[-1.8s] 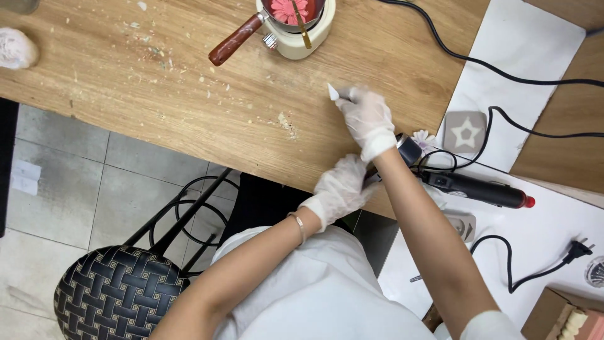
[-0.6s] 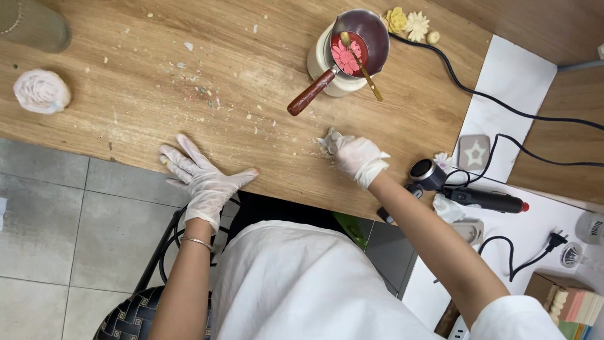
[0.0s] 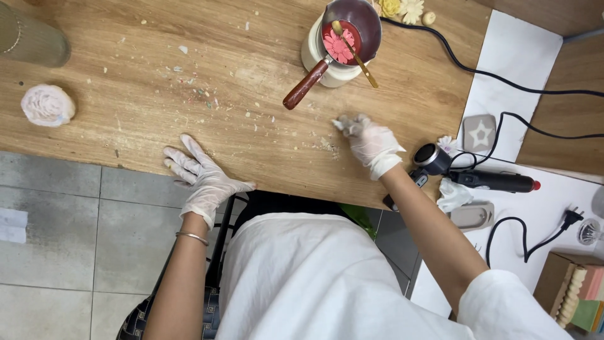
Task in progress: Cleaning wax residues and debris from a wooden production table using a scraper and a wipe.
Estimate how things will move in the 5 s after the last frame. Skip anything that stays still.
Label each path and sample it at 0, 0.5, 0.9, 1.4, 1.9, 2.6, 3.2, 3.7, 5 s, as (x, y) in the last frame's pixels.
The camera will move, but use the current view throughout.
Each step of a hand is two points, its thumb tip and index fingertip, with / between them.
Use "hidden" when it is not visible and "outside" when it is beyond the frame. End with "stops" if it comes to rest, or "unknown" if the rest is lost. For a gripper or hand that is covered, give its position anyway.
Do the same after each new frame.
yellow-handled scraper with white blade: (351, 130) (341, 148) (357, 134) (355, 145) (341, 173) (330, 161) (341, 184) (360, 140) (449, 160)
cream electric wax heater: (326, 59) (326, 59) (326, 59) (326, 59) (326, 59) (326, 59) (327, 67) (320, 65) (431, 91)
wooden-handled pot with pink wax and spoon: (350, 33) (350, 33) (350, 33) (350, 33) (350, 33) (350, 33) (351, 43) (338, 39) (466, 81)
left hand: (257, 184)/(181, 137) (258, 184)/(182, 137) (257, 184)/(180, 137) (258, 190)/(182, 143) (261, 193)/(187, 147) (263, 162)/(194, 131) (318, 95)/(320, 91) (297, 81)/(279, 28) (402, 130)/(397, 69)
right hand: (344, 126)/(342, 124) (337, 145)/(338, 143) (358, 125)/(354, 132) (351, 140)/(352, 137) (336, 168)/(339, 169) (327, 157)/(329, 152) (333, 181)/(333, 172) (343, 128)/(334, 124) (446, 129)/(441, 119)

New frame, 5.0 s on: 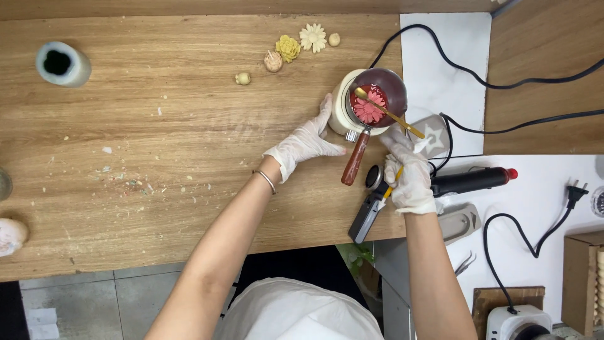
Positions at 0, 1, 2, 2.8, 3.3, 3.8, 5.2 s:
yellow-handled scraper with white blade: (398, 176) (312, 174) (322, 172) stops
cream electric wax heater: (357, 111) (367, 71) stops
wooden-handled pot with pink wax and spoon: (377, 98) (398, 52) stops
left hand: (346, 154)/(328, 93) (250, 84)/(241, 59) unknown
right hand: (392, 142)/(387, 131) (302, 181)/(306, 158) (327, 112)/(327, 94) (292, 43)/(297, 24) (314, 0)/outside (319, 23)/(316, 18) unknown

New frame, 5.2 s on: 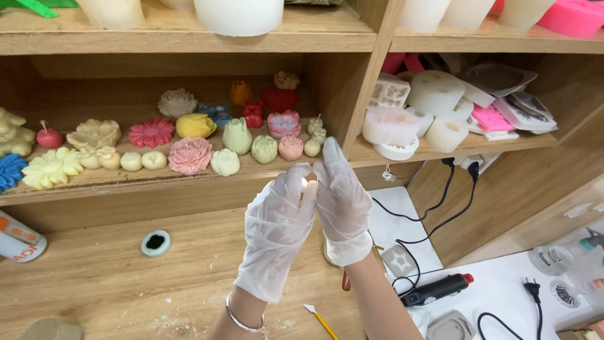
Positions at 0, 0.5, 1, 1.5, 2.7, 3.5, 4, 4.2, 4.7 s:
small round cream candle: (312, 147) (290, 126) stops
peach flower-bud candle: (276, 218) (276, 218) (273, 240) (276, 243) (297, 151) stops
yellow rose candle: (283, 210) (283, 210) (283, 210) (283, 210) (283, 210) (283, 232) (284, 242) (283, 256) (275, 203)
left hand: (313, 186)/(306, 172) (299, 256)/(289, 228) outside outside/(236, 327) (299, 239)/(286, 205) outside (277, 300)/(263, 270) (293, 278)/(275, 232) (296, 237)/(269, 177)
right hand: (317, 165)/(327, 143) (317, 226)/(317, 217) (269, 250)/(276, 234) (272, 245)/(277, 235) (320, 212)/(324, 206) (291, 236)/(288, 231) (289, 237)/(287, 229) (294, 241)/(290, 241) (350, 220)/(332, 231)

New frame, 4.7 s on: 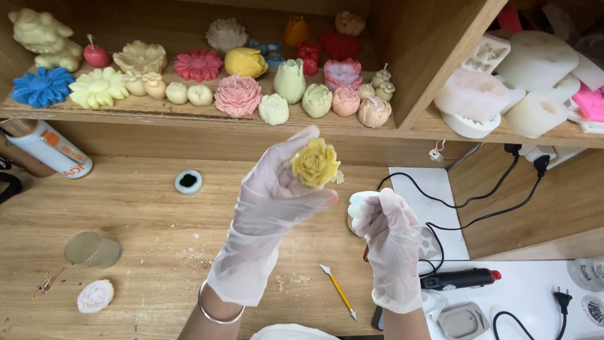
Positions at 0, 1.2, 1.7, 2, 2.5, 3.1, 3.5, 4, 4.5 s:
yellow rose candle: (315, 162) (307, 100) (307, 100) (307, 100) (307, 100) (307, 100) (307, 100) (307, 100) hidden
cream daisy candle: (339, 177) (339, 177) (318, 182) (310, 184) (281, 195) (299, 129) (288, 115) (285, 105) hidden
left hand: (332, 199)/(313, 135) (317, 135)/(267, 96) (261, 256)/(253, 231) (266, 263)/(259, 241) (299, 223)/(275, 187) (294, 146)/(279, 113) (286, 141)/(264, 107) (288, 171)/(268, 137) (254, 331)/(248, 320)
right hand: (388, 193)/(367, 202) (302, 198)/(306, 201) (312, 190)/(319, 185) (305, 191)/(313, 183) (296, 200)/(294, 187) (305, 155)/(330, 122) (292, 139)/(322, 110) (301, 168)/(328, 132) (342, 305)/(351, 294)

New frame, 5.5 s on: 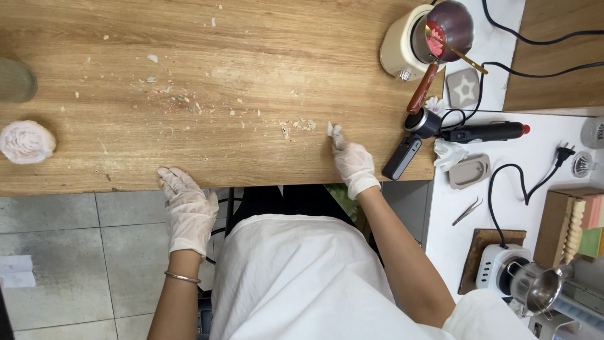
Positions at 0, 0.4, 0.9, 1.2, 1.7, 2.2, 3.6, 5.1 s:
yellow-handled scraper with white blade: (337, 142) (303, 146) (307, 147) (367, 130) (374, 130) (339, 115) (316, 110) outside
left hand: (215, 192)/(168, 168) (219, 192)/(168, 173) (225, 194)/(170, 174) (217, 198)/(175, 175) (224, 200)/(171, 177) (220, 202)/(171, 176) (224, 202)/(174, 180) unknown
right hand: (330, 141)/(328, 133) (305, 147)/(300, 142) (310, 146)/(306, 138) (359, 123)/(360, 128) (363, 128)/(367, 135) (333, 119)/(331, 113) (319, 114)/(306, 106) (352, 3)/outside

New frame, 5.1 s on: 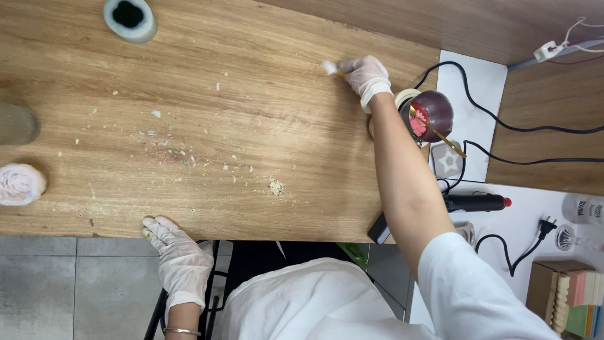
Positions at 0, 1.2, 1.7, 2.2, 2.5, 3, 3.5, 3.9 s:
yellow-handled scraper with white blade: (344, 72) (314, 144) (303, 112) (270, 105) (287, 81) (303, 103) (295, 61) (267, 87)
right hand: (352, 74)/(347, 63) (326, 138)/(320, 130) (308, 115)/(301, 109) (268, 95)/(272, 92) (284, 90)/(282, 87) (303, 111)/(309, 110) (293, 66)/(292, 62) (269, 78)/(267, 78)

